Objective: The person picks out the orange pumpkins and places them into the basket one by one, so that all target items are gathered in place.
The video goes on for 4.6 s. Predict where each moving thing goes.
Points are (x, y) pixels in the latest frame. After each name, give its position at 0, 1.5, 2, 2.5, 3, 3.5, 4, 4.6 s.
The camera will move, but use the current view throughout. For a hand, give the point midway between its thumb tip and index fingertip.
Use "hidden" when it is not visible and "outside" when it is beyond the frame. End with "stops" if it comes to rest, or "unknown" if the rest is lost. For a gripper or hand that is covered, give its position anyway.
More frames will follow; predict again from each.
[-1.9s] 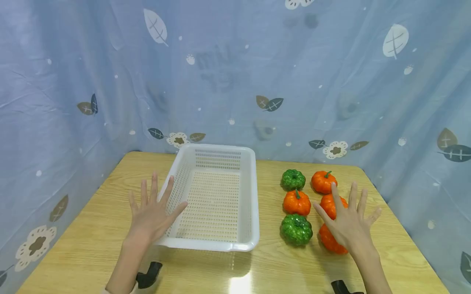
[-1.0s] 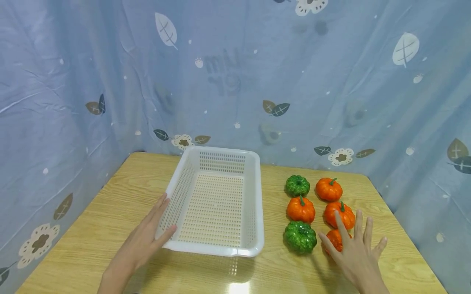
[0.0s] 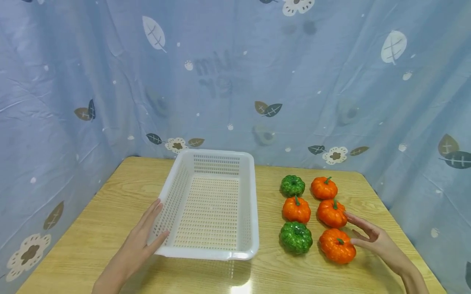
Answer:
orange toy pumpkin: (338, 246) (337, 246) (338, 239) (333, 228) (319, 220) (296, 203) (265, 186) (230, 168)
right hand: (352, 228) (334, 242) (334, 235) (328, 224) (315, 215) (293, 197) (262, 181) (227, 164)

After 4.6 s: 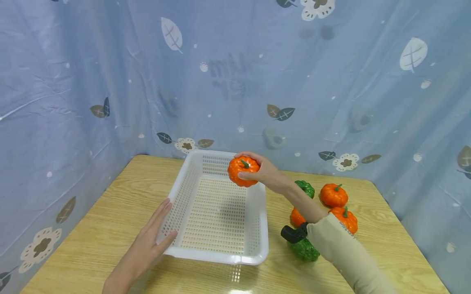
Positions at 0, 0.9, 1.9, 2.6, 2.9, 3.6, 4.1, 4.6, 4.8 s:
orange toy pumpkin: (244, 171) (207, 158) (207, 183) (205, 184) (206, 185) (206, 187) (206, 183) stops
right hand: (237, 167) (201, 154) (200, 179) (197, 180) (199, 180) (203, 183) (203, 178) (209, 179) (209, 179)

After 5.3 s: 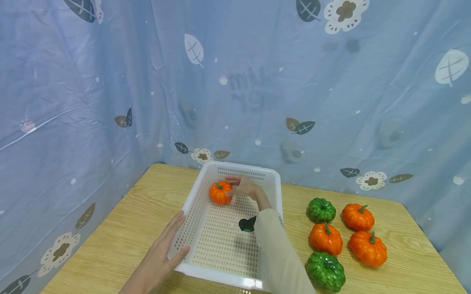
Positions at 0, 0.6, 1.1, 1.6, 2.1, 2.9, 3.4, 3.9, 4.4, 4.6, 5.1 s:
orange toy pumpkin: (367, 248) (367, 248) (367, 248) (367, 248) (367, 248) (367, 248) (367, 248) (367, 248) (367, 248) (371, 262) (369, 261)
right hand: (226, 187) (234, 177) (246, 172) (263, 191) (309, 222) (388, 230) (379, 229) (378, 244) (366, 247) (363, 250) (362, 252)

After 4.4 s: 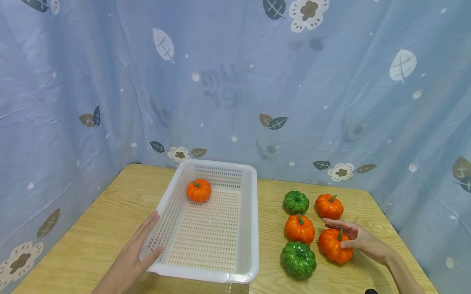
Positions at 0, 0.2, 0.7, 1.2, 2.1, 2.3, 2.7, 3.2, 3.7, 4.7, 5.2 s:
orange toy pumpkin: (336, 245) (335, 247) (334, 246) (336, 236) (308, 222) (301, 216) (283, 204) (258, 187) (240, 182) (228, 190) (229, 195)
right hand: (335, 234) (333, 237) (332, 239) (333, 228) (305, 216) (298, 210) (282, 199) (256, 182) (237, 178) (227, 191) (227, 197)

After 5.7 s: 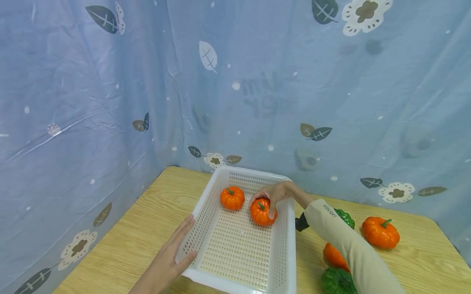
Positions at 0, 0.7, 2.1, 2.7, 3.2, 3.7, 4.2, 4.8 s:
right hand: (260, 213) (263, 211) (268, 186) (309, 174) (334, 208) (349, 235) (348, 242) (347, 245)

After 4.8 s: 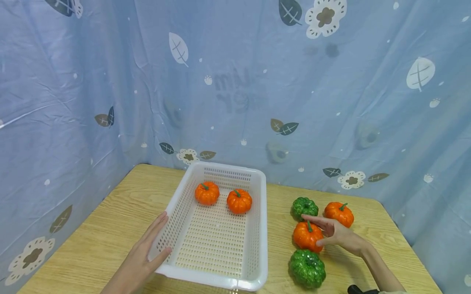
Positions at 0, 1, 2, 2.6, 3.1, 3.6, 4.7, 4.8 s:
orange toy pumpkin: (308, 237) (308, 237) (312, 230) (302, 226) (287, 226) (249, 224) (198, 204) (196, 205)
right hand: (312, 229) (306, 234) (306, 224) (297, 223) (280, 221) (241, 220) (189, 203) (188, 203)

